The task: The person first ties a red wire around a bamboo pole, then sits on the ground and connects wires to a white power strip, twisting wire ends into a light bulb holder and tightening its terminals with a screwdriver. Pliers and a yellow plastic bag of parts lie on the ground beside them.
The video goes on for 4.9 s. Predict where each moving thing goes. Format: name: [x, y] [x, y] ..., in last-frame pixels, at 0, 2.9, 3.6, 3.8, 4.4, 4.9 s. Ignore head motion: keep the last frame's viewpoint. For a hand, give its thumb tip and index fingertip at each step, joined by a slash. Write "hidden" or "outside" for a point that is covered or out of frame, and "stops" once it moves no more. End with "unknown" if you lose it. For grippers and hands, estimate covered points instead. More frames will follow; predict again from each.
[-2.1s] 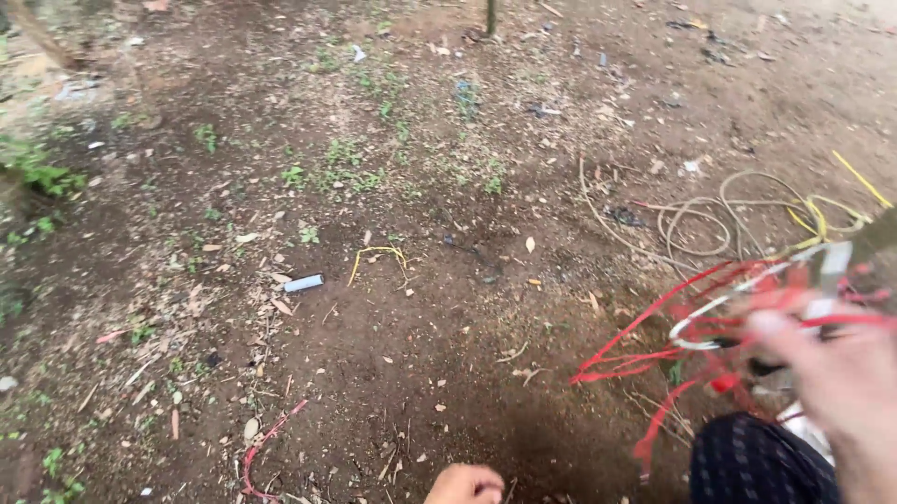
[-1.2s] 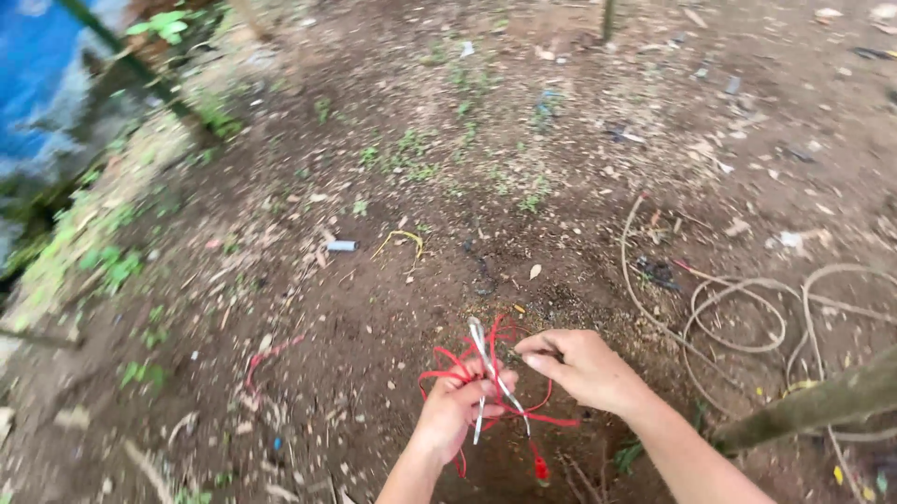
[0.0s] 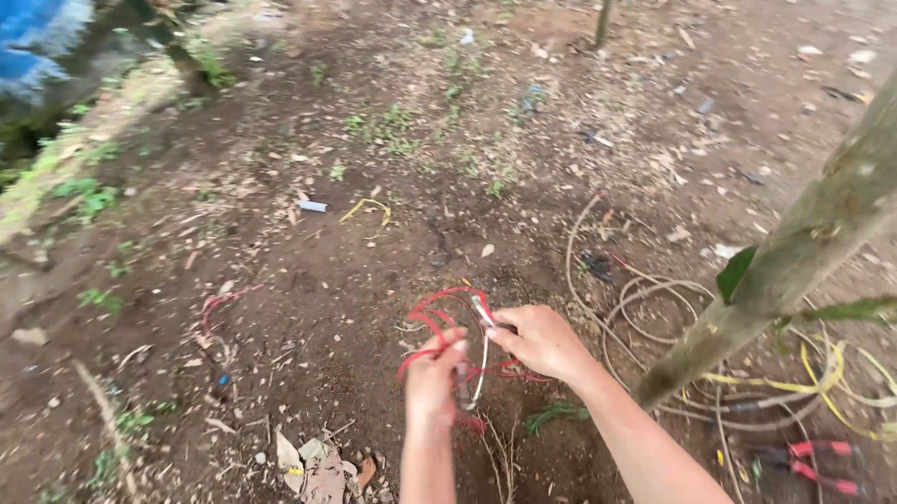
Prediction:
bundle of red and white wires: [462, 336] hidden outside outside outside outside

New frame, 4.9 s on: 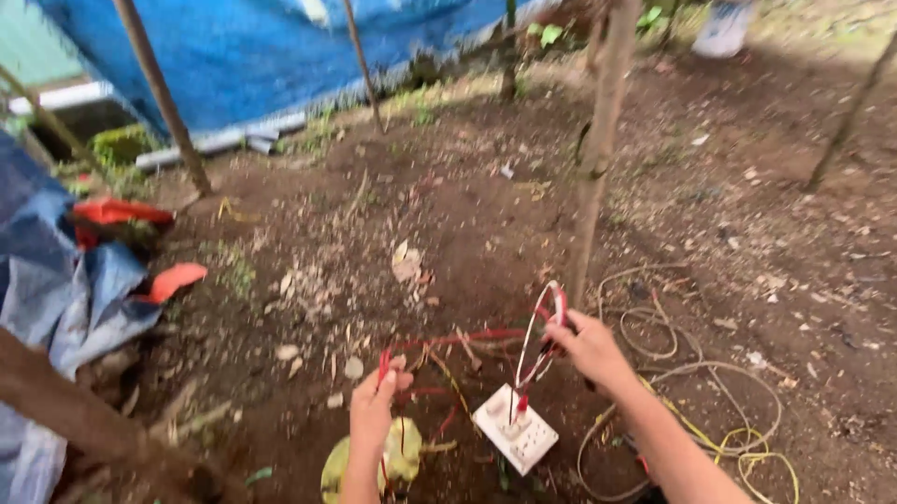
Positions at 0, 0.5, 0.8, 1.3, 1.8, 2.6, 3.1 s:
bundle of red and white wires: [526, 336] [549, 323] [551, 345] [523, 357] [515, 367] [507, 367] [495, 350]
dark-handled screwdriver: [589, 378] [615, 375] [607, 379] hidden hidden [519, 380] hidden
left hand: [391, 380]/[401, 367] [369, 366]/[377, 353] [404, 366]/[414, 354] [518, 389]/[519, 367] [511, 385]/[514, 379] [502, 373]/[503, 373] [505, 382]/[504, 367]
right hand: [550, 332]/[546, 339] [586, 334]/[585, 334] [579, 340]/[577, 341] [534, 369]/[537, 380] [545, 367]/[544, 367] [517, 389]/[524, 403] [519, 353]/[524, 348]

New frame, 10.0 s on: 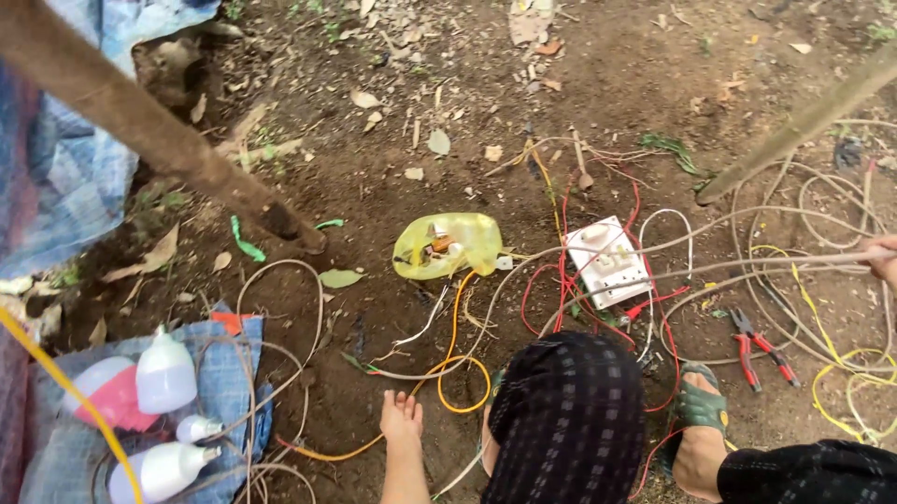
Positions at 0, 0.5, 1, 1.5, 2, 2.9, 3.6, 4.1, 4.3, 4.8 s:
grey cable with red and green wire ends: hidden hidden [672, 285] [674, 272] [728, 364] [828, 309] [814, 310] [815, 290] [806, 286] [797, 277]
dark-handled screwdriver: hidden hidden hidden [815, 315] hidden hidden hidden [790, 303] hidden hidden
left hand: [387, 391]/[398, 391] [389, 376]/[397, 381] [390, 367]/[396, 367] [545, 275]/[557, 263] [683, 313]/[703, 296] [629, 305]/[633, 310] [629, 323]/[634, 328] [694, 337]/[691, 336] [670, 322]/[673, 330] [683, 327]/[689, 328]

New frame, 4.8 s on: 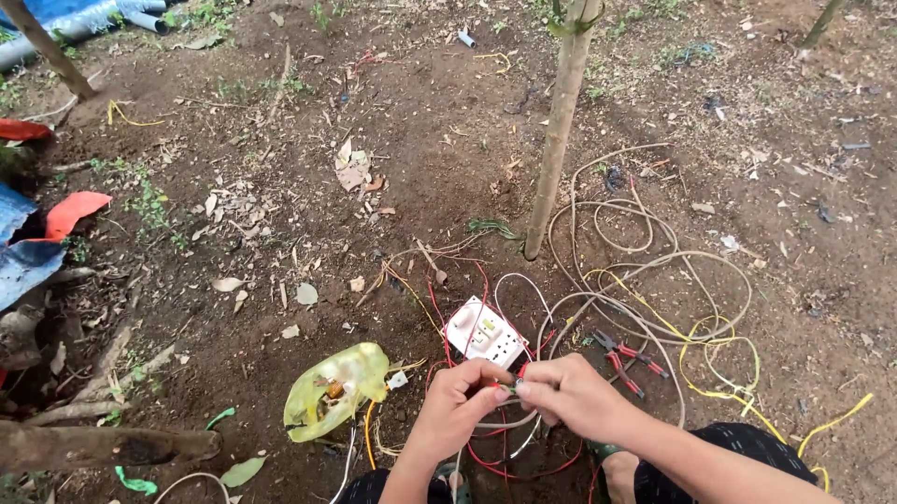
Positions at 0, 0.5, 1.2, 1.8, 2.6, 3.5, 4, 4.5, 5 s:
grey cable with red and green wire ends: [561, 322] [557, 331] [553, 346] [555, 321] [559, 321] [536, 364] [521, 376] [552, 381] [545, 377]
dark-handled screwdriver: hidden hidden hidden hidden hidden [600, 389] [617, 397] hidden hidden
left hand: [502, 394]/[509, 393] [508, 395]/[504, 408] [495, 377]/[499, 388] [503, 381]/[504, 388] [507, 351]/[522, 343] [422, 431]/[404, 380] [380, 470]/[387, 472] [359, 422]/[354, 427] [367, 429]/[356, 423]
right hand: [524, 393]/[535, 408] [528, 390]/[515, 362] [540, 377]/[546, 379] [527, 388]/[539, 402] [513, 376]/[511, 394] [580, 346]/[557, 322] [597, 383]/[575, 379] [635, 436]/[609, 413] [619, 421]/[598, 399]

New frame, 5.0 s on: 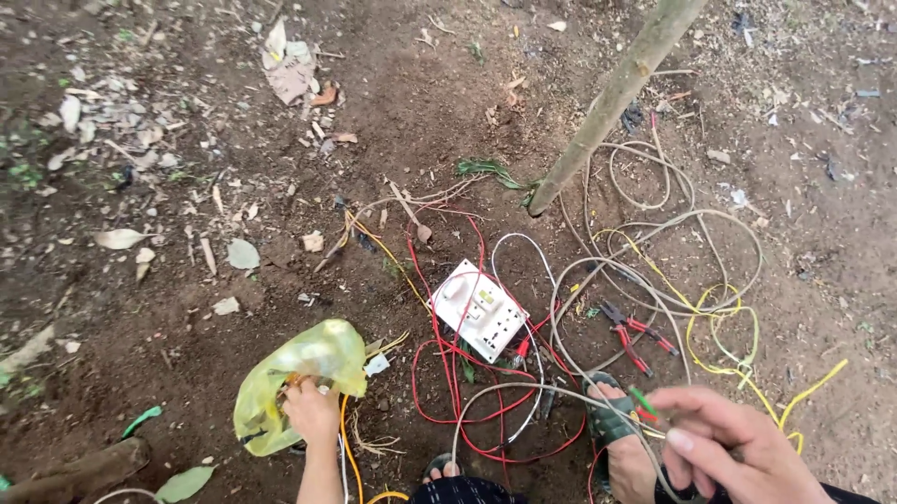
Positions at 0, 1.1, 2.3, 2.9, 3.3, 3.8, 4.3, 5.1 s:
grey cable with red and green wire ends: [577, 371] [820, 408] [774, 391] [733, 375] [724, 371] [737, 377] [730, 375] [710, 376]
white bulb holder cap: hidden [622, 434] [601, 420] [629, 434] [634, 439] [658, 431] [632, 416] [632, 439]
dark-handled screwdriver: hidden hidden hidden [683, 497] [673, 480] hidden hidden hidden
left hand: [329, 391]/[314, 384] [619, 414]/[623, 398] [616, 399]/[595, 388] [644, 412]/[609, 386] [637, 419]/[621, 404] [652, 423]/[634, 397] [636, 403]/[641, 404] [652, 409]/[655, 420]
right hand: [681, 437]/[650, 405] [757, 492]/[753, 478] [715, 471]/[700, 451] [660, 461]/[676, 446] [642, 462]/[651, 398] [665, 473]/[646, 383] [644, 448]/[640, 389] [630, 429]/[603, 398]

